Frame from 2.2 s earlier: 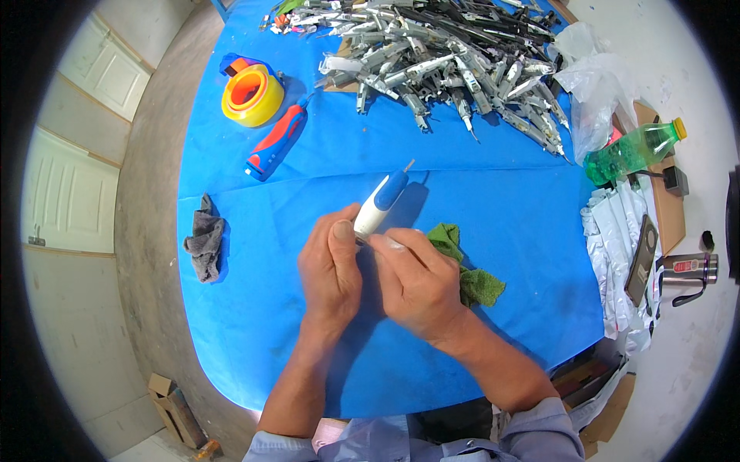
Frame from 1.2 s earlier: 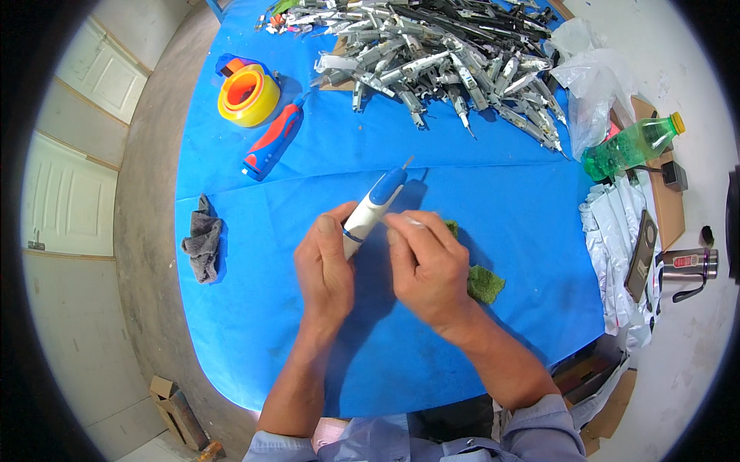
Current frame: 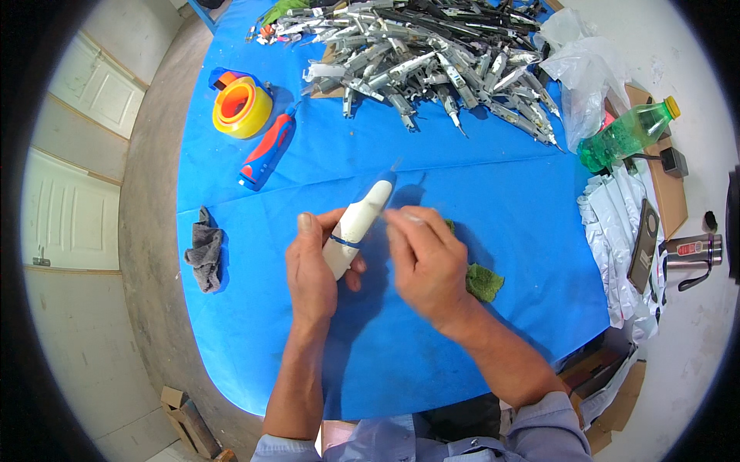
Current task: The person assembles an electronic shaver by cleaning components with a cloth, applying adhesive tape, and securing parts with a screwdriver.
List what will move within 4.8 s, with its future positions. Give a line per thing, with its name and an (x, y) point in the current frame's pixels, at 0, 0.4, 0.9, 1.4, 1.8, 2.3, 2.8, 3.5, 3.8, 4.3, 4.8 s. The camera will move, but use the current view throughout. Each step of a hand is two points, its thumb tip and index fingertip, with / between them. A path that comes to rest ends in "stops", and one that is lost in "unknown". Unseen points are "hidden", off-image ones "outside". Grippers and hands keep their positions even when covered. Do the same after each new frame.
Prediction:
small scraper knife with tan handle: (384, 214) (393, 210) (361, 233) (356, 236) (395, 212) (401, 207) (371, 225) (394, 206) (378, 220) (392, 209) (402, 206)
right hand: (395, 226)/(392, 212) (401, 222)/(398, 208) (379, 244)/(374, 229) (375, 252)/(366, 234) (397, 221)/(397, 207) (406, 217)/(404, 200) (384, 239)/(379, 223) (405, 220)/(401, 206) (392, 234)/(384, 218) (402, 223)/(400, 208) (409, 215)/(407, 201)

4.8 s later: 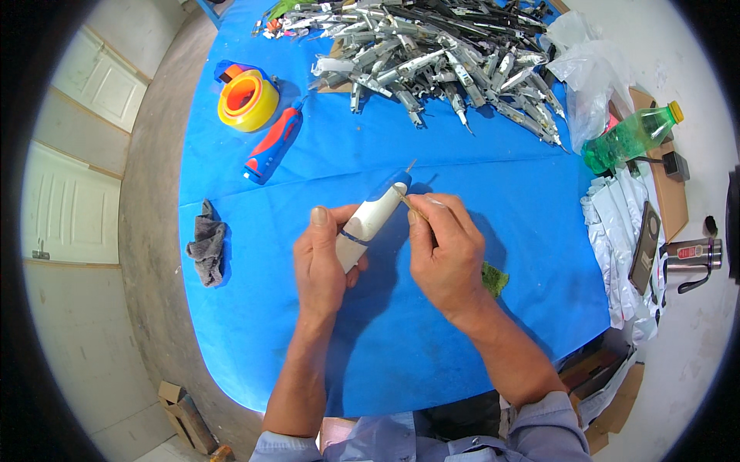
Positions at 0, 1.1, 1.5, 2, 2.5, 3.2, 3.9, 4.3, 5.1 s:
white and blue electric toothbrush handle: (369, 221) (364, 219) (356, 215) (357, 215) (359, 216) (361, 204) (375, 201) (536, 408) (541, 396)
small scraper knife with tan handle: (408, 202) (406, 207) (368, 229) (355, 239) (362, 234) (493, 270) (577, 292) stops
green cloth: (490, 276) (490, 276) (490, 276) (490, 276) (490, 276) (490, 276) (490, 276) (490, 276) (533, 290)
left hand: (314, 205)/(365, 211) (305, 205)/(358, 212) (296, 204)/(349, 210) (298, 203)/(350, 209) (303, 203)/(355, 213) (306, 195)/(354, 195) (329, 183)/(367, 190) (566, 389)/(538, 394) (526, 292)/(529, 272)
right hand: (416, 212)/(414, 196) (413, 215)/(411, 201) (386, 240)/(382, 227) (376, 252)/(367, 238) (381, 244)/(376, 232) (573, 252)/(575, 235) (569, 309)/(592, 290) (544, 401)/(525, 392) (541, 407)/(537, 395)

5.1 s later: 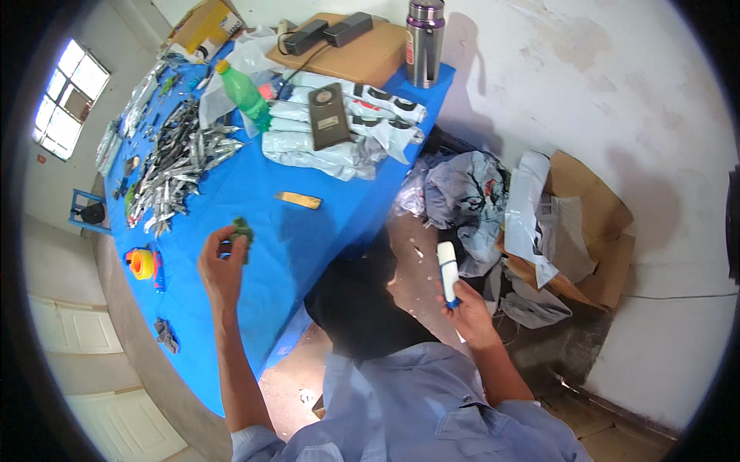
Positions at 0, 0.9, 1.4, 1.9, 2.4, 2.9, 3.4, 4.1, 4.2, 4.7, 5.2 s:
white and blue electric toothbrush handle: (449, 276) (452, 280) (440, 289) (433, 271) (435, 284) (418, 298) (416, 294) (417, 298) (426, 279) (408, 301) (405, 288)
green cloth: (240, 234) (439, 257) (430, 253) (454, 280) (422, 258) (405, 252) (395, 276) (397, 253) (412, 275) (311, 231) (244, 239)
left hand: (241, 239)/(236, 229) (434, 279)/(435, 264) (428, 270)/(433, 259) (443, 323)/(451, 313) (422, 293)/(428, 283) (399, 280)/(403, 270) (394, 301)/(393, 290) (415, 287)/(415, 280) (432, 312)/(435, 305) (308, 240)/(306, 233) (300, 204)/(286, 199)
right hand: (457, 285)/(447, 278) (452, 300)/(445, 287) (442, 311)/(438, 290) (434, 331)/(439, 303) (445, 302)/(427, 290) (427, 318)/(417, 297) (420, 322)/(412, 290) (409, 324)/(417, 290) (418, 314)/(430, 281) (415, 326)/(409, 292) (427, 297)/(398, 283)

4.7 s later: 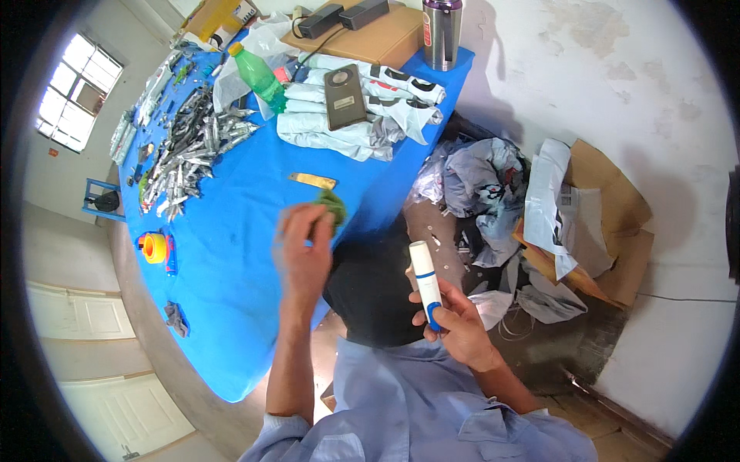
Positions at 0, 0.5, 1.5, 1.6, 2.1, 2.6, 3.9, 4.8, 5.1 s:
white and blue electric toothbrush handle: (427, 286) (424, 272) (401, 290) (393, 296) (382, 306) stops
small scraper knife with tan handle: (313, 180) (319, 181) (359, 274) (353, 286) (355, 291) (353, 295) (352, 295) (361, 292) (369, 298)
green cloth: (330, 210) (261, 219) stops
left hand: (326, 219)/(324, 212) (320, 184)/(306, 179) (351, 284)/(351, 275) (354, 293)/(355, 282) (351, 299)/(351, 290) (351, 298)/(353, 295) (348, 301)/(346, 296) (354, 301)/(356, 295) (360, 308)/(361, 300)
right hand: (432, 312)/(428, 277) (446, 283)/(417, 267) (412, 304)/(397, 286) (405, 313)/(390, 294) (390, 323)/(382, 301) stops

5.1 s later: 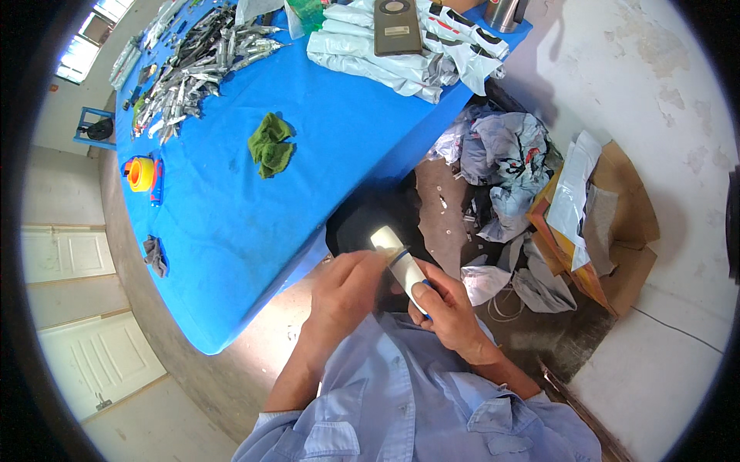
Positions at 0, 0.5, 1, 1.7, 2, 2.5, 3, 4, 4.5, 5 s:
small scraper knife with tan handle: (388, 254) (381, 241) (382, 239) (388, 255) (394, 255) (410, 266) (412, 270) (401, 255) (410, 272) (396, 252)
left hand: (376, 264)/(381, 255) (371, 256)/(376, 247) (370, 255)/(376, 245) (379, 266)/(381, 260) (388, 269)/(391, 263) (391, 286)/(402, 268) (396, 281)/(404, 271) (387, 272)/(396, 257) (400, 280)/(401, 274) (387, 258)/(386, 256)
right hand: (414, 288)/(401, 260) (416, 288)/(404, 258) (414, 288)/(402, 257) (425, 278)/(405, 254) (431, 273)/(405, 253) (433, 271)/(413, 249) (430, 279)/(413, 253) (434, 269)/(413, 245) (432, 273)/(411, 249) (432, 273)/(411, 251)

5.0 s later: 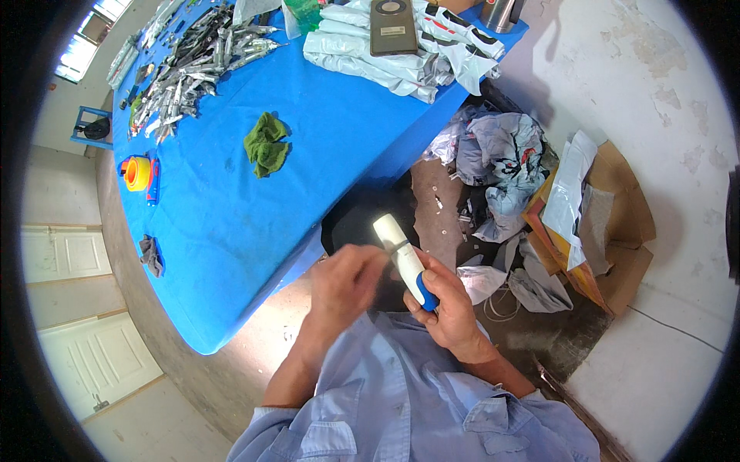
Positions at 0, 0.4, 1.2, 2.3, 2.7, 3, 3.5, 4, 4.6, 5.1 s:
small scraper knife with tan handle: (391, 251) (389, 247) hidden (408, 273) (408, 270) (410, 273) (393, 252) (415, 276) (415, 277) (396, 257)
left hand: (382, 257)/(380, 254) (380, 256)/(379, 252) (391, 268)/(390, 262) (402, 279)/(401, 276) (394, 279)/(396, 273) (397, 278)/(399, 274) (384, 269)/(386, 265) (398, 282)/(400, 276) (403, 283)/(405, 278) (389, 268)/(390, 262)
right hand: (427, 272)/(405, 250) (428, 274)/(405, 252) (421, 283)/(409, 247) (416, 285)/(411, 247) (414, 285)/(417, 244) stops

